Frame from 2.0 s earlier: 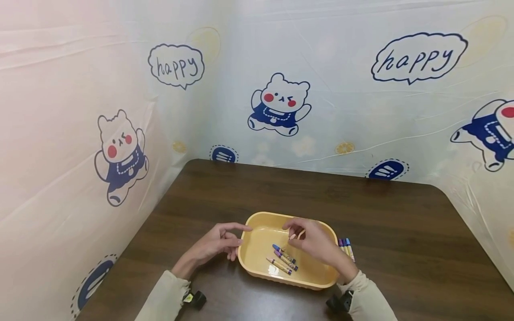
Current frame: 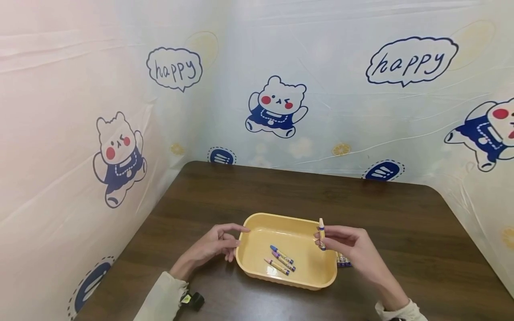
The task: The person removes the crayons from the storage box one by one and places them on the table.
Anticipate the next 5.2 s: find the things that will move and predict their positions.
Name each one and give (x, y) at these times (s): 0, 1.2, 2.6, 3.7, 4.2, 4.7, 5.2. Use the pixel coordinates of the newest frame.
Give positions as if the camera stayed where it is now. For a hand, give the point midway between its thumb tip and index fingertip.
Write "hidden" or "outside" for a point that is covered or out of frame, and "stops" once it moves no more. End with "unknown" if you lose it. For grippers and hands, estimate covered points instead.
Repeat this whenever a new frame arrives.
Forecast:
white crayon: (322, 234) (359, 238) (351, 251) stops
right hand: (314, 237) (352, 239) (347, 255) (346, 244) (329, 234) (298, 237) (282, 251)

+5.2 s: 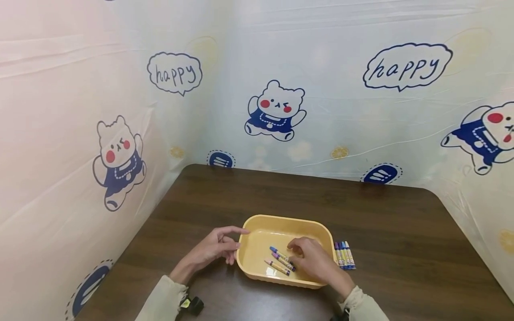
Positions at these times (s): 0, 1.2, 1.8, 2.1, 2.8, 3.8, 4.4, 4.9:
blue crayon: (281, 255) (297, 231) (309, 220) (314, 217) (345, 224) (356, 249) (354, 254) (354, 253)
right hand: (280, 254) (289, 234) (301, 223) (306, 220) (337, 227) (350, 253) (350, 256) (351, 250)

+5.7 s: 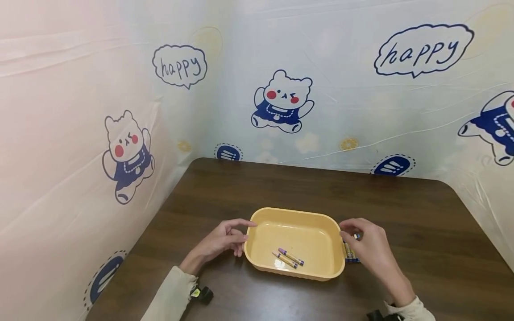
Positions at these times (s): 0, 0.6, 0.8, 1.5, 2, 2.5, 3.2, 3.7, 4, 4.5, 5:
purple crayon: (291, 257) (291, 257) (291, 257) (290, 257) (292, 255) (294, 246) (312, 219) (322, 223) (341, 227) (362, 228) (369, 240)
right hand: (333, 230) (298, 234) (291, 245) (288, 258) (286, 256) (287, 248) (305, 221) (316, 224) (335, 229) (356, 231) (362, 240)

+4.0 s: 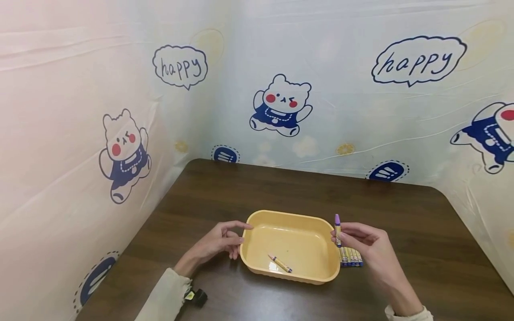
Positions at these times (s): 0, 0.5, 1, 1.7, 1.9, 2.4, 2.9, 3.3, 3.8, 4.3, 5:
purple crayon: (338, 230) (358, 231) (365, 243) (362, 249) (364, 249) (361, 249) (361, 248) (361, 248) (361, 248) (361, 248) hidden
pale pink crayon: (280, 264) (280, 264) (280, 264) (280, 264) (280, 264) (280, 264) (280, 264) (280, 264) (280, 264) (281, 261) (316, 229)
right hand: (331, 232) (352, 234) (357, 244) (355, 246) (359, 248) (357, 249) (346, 240) (303, 238) (276, 260) (278, 262) (309, 231)

